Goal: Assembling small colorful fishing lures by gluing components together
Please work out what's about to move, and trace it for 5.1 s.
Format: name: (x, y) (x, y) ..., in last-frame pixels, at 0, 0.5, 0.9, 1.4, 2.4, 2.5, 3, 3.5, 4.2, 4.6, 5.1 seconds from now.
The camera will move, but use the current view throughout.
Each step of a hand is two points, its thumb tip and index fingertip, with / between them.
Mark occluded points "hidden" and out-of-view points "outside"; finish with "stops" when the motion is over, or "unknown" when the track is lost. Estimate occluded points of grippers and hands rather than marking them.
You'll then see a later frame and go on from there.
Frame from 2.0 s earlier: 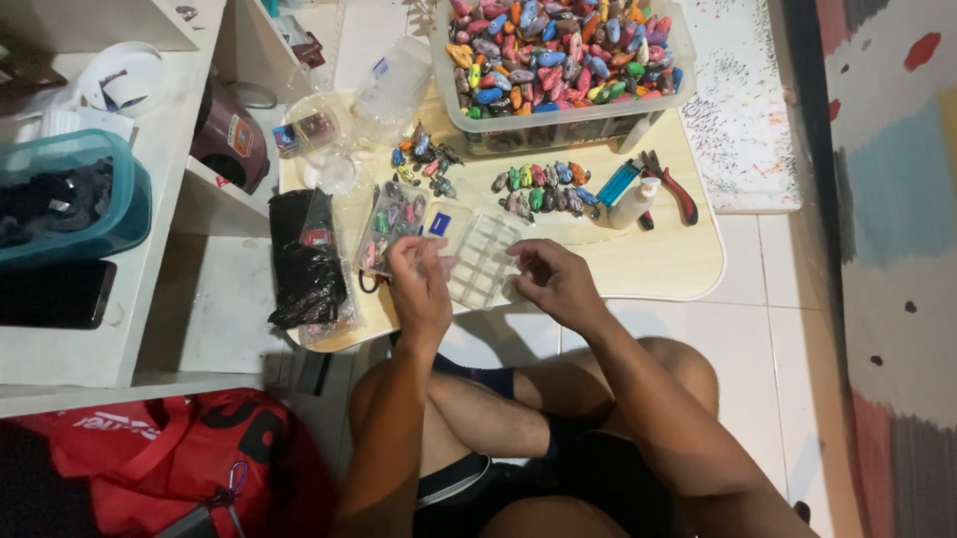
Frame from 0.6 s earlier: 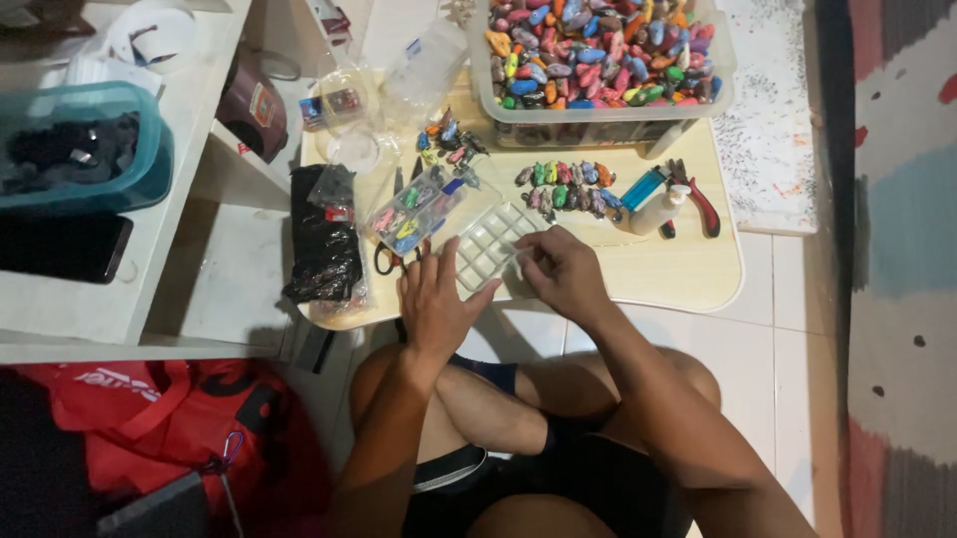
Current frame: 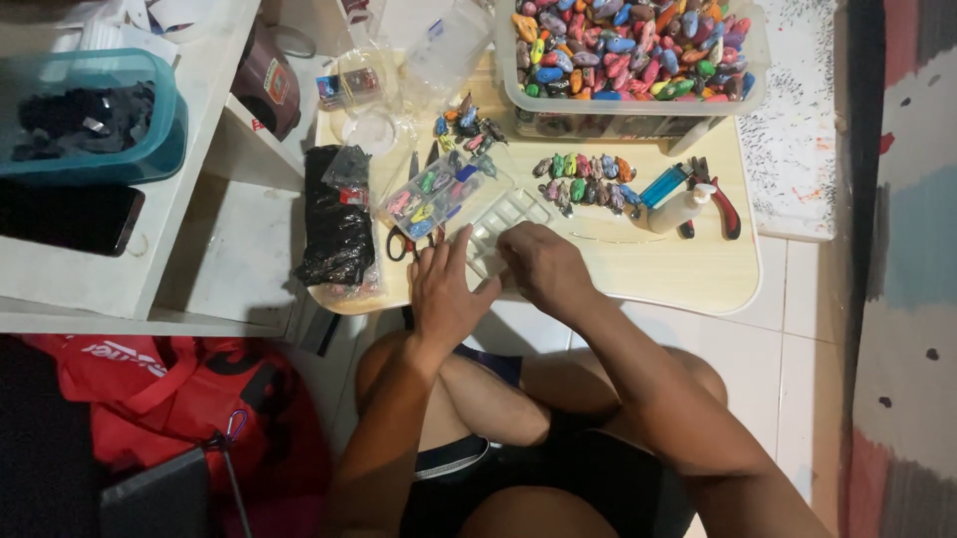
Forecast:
clear box filled with lures: (431, 196) (431, 196) (431, 196) (431, 196) (431, 196) (431, 196) (431, 196) (431, 196) (448, 189) (455, 186) (397, 97)
left hand: (494, 286)/(469, 227) (492, 286)/(466, 226) (495, 286)/(464, 227) (503, 277)/(467, 227) (505, 274)/(465, 228) (502, 275)/(464, 228) (498, 276)/(460, 228) (504, 279)/(467, 233) (432, 229)/(438, 163) (454, 230)/(435, 164) (403, 147)/(375, 67)
right hand: (505, 255)/(503, 250) (493, 250)/(486, 236) (489, 234)/(477, 235) (513, 226)/(510, 208) (543, 211)/(536, 204) (541, 209)/(532, 205) (555, 229)/(555, 214) (544, 241)/(550, 230) (549, 244)/(556, 239) stops

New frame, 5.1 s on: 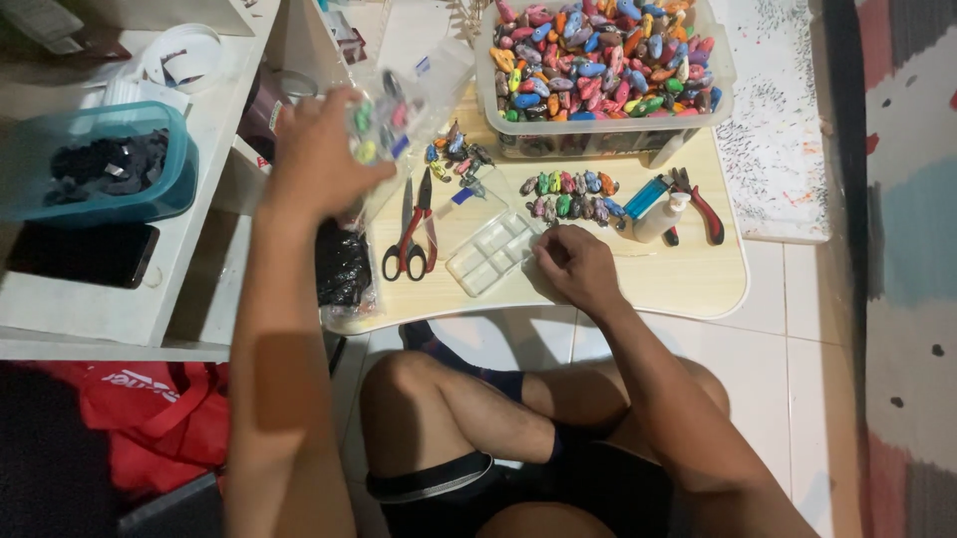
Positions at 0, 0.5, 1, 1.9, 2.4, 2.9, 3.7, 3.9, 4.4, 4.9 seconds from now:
clear box filled with lures: (377, 123) (358, 71) (363, 86) (334, 67) (362, 119) (365, 126) (346, 131) stops
left hand: (386, 169)/(356, 97) (373, 95)/(340, 68) (369, 118)/(341, 77) (340, 106)/(315, 64) (368, 145)/(340, 109) (369, 164)/(341, 119) (503, 269)/(479, 225) (507, 272)/(480, 222) (501, 259)/(472, 218) (496, 261)/(468, 219)
right hand: (539, 251)/(543, 248) (538, 253)/(542, 249) (538, 252)/(543, 247) (539, 249)/(543, 246) (535, 249)/(543, 243) (535, 254)/(544, 246) (529, 253)/(540, 249) (528, 253)/(538, 249) (528, 255)/(542, 252) (638, 216)/(652, 218)

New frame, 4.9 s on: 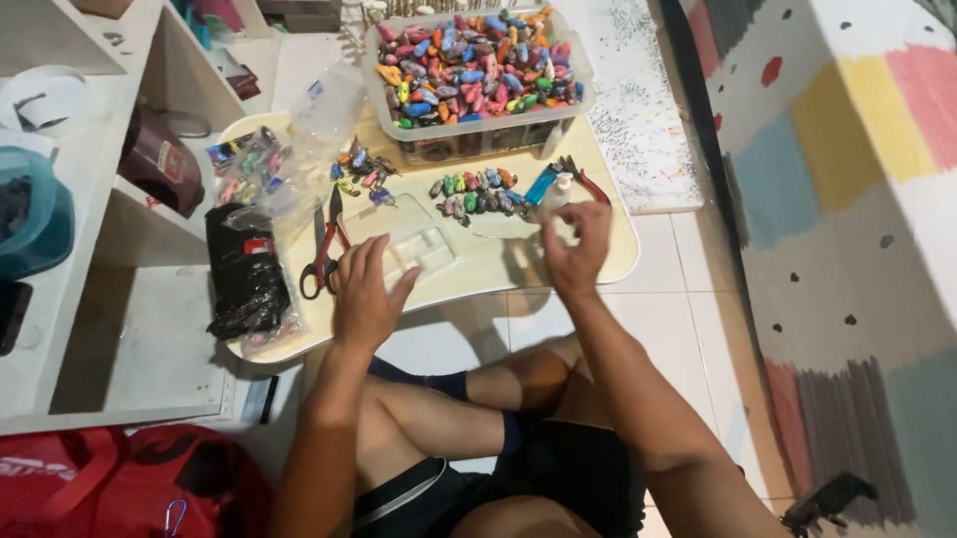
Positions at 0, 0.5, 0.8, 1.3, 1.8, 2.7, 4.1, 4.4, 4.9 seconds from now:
white glue bottle: (555, 196) (549, 198) (565, 192) (533, 199) (555, 189) stops
blue fishing lure: (514, 197) (514, 197) (514, 197) (514, 197) (514, 197) (513, 196) (451, 243) (433, 251) (419, 274)
left hand: (422, 272)/(388, 235) (418, 269)/(386, 236) (418, 268)/(387, 235) (418, 268)/(386, 235) (419, 268)/(387, 237) (418, 268)/(387, 238) (450, 272)/(439, 247) (437, 269)/(432, 249) (415, 281)/(416, 270)
right hand: (542, 211)/(553, 210) (560, 180)/(574, 168) (599, 182)/(594, 179) (544, 194)/(560, 180) (569, 179)/(587, 173) (521, 203)/(523, 189) (445, 254)/(464, 220) (446, 262)/(445, 227) (422, 286)/(415, 266)

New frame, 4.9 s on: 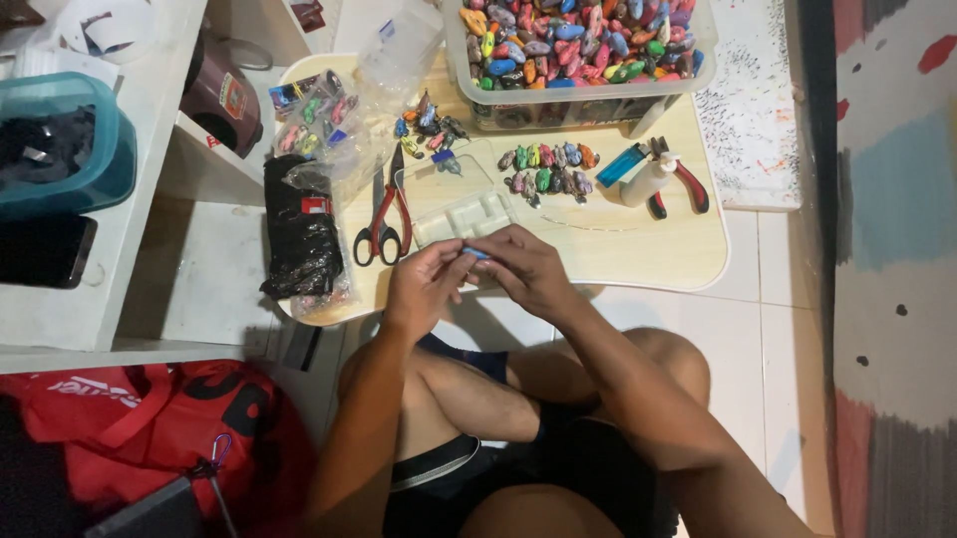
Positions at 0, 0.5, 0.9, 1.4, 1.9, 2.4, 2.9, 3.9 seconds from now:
right hand: (477, 266)/(473, 245) (472, 265)/(466, 250) (475, 268)/(469, 252) (478, 268)/(483, 250) (473, 266)/(481, 243) (467, 269)/(458, 264) (472, 265)/(473, 246) (480, 270)/(470, 249)

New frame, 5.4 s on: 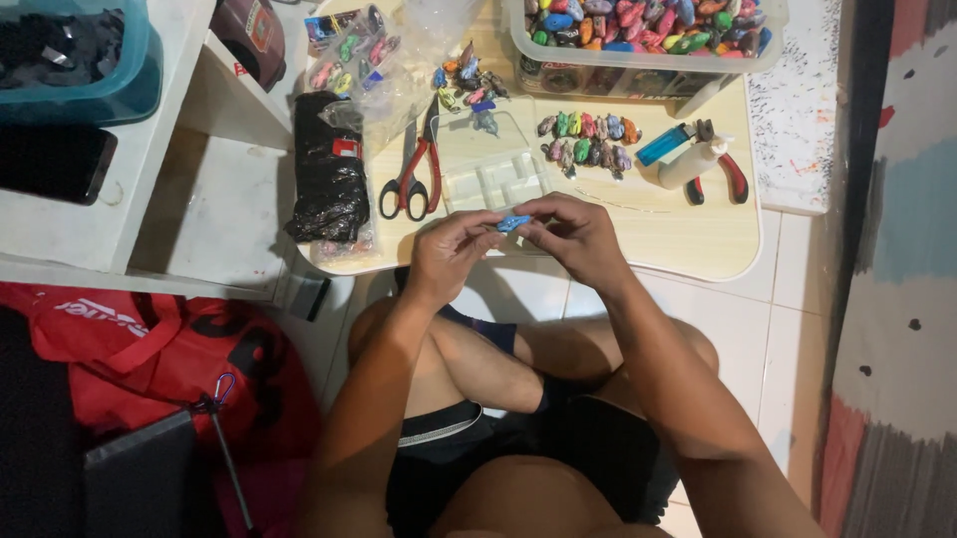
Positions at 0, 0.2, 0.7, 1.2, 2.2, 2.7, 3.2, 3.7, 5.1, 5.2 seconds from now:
white glue bottle: (691, 164) (691, 164) (691, 164) (691, 164) (686, 165) (643, 171) (674, 157) (682, 153) stops
blue fishing lure: (513, 223) (513, 222) (502, 180) (454, 186) stops
pink fishing lure: (556, 149) (556, 149) (556, 149) (556, 149) (556, 149) (556, 149) (556, 149) (557, 147) (540, 222) (537, 216)
left hand: (498, 234)/(501, 217) (498, 233)/(500, 215) (488, 233)/(476, 210) (489, 241)/(479, 217) (482, 242)/(477, 217) (484, 242)/(479, 217) (556, 177)/(559, 154) (559, 166)/(553, 153) (536, 220)/(530, 203) (539, 222)/(530, 204)
right hand: (517, 233)/(516, 214) (519, 232)/(517, 213) (503, 195)/(511, 177) (478, 188)/(464, 177) (701, 142)/(725, 140) (696, 150)/(704, 139) (680, 155)/(706, 140) (670, 180)/(684, 170) (546, 230)/(550, 211) (540, 235)/(541, 212)

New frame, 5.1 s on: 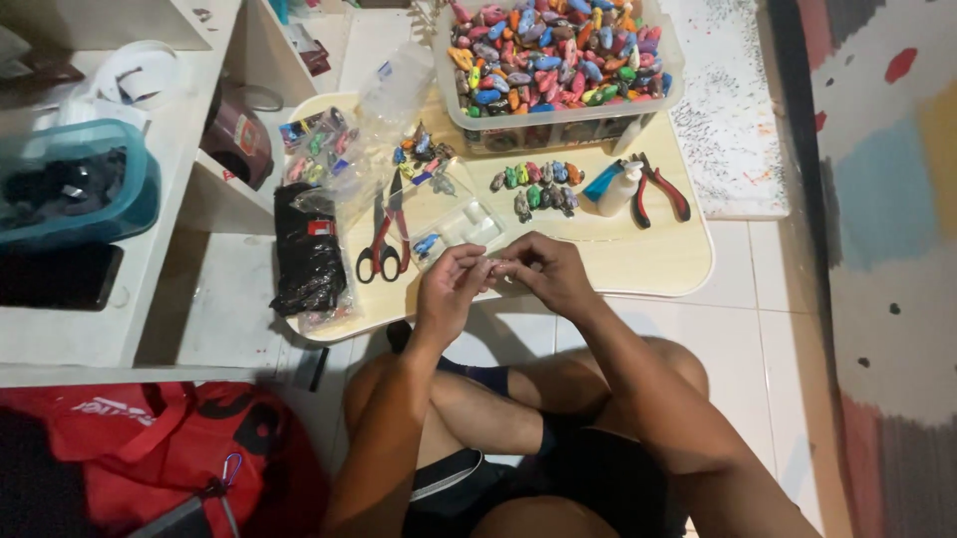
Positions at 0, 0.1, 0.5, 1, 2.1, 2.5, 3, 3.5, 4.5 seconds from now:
clear compartment box with open lid: (455, 233) (455, 233) (455, 233) (455, 233) (434, 242) (439, 239) (451, 234) stops
pink fishing lure: (492, 266) (488, 262) (493, 267) (500, 259) (424, 251) stops
gray-brown fishing lure: (522, 203) (522, 203) (522, 203) (522, 203) (522, 203) (522, 203) (525, 204) (528, 205) (536, 242)
left hand: (489, 265)/(484, 251) (492, 266)/(484, 252) (492, 265)/(482, 252) (488, 263)/(496, 260) (424, 262)/(412, 246) (426, 261)/(409, 242) (425, 260)/(417, 243) (434, 265)/(431, 247) (540, 245)/(544, 243)
right hand: (499, 272)/(499, 255) (495, 277)/(492, 257) (496, 279)/(493, 264) (496, 271)/(493, 256) (432, 239)/(433, 233) (431, 239)/(434, 233) (509, 202)/(517, 193) (529, 205)/(523, 178) (535, 254)/(534, 236)

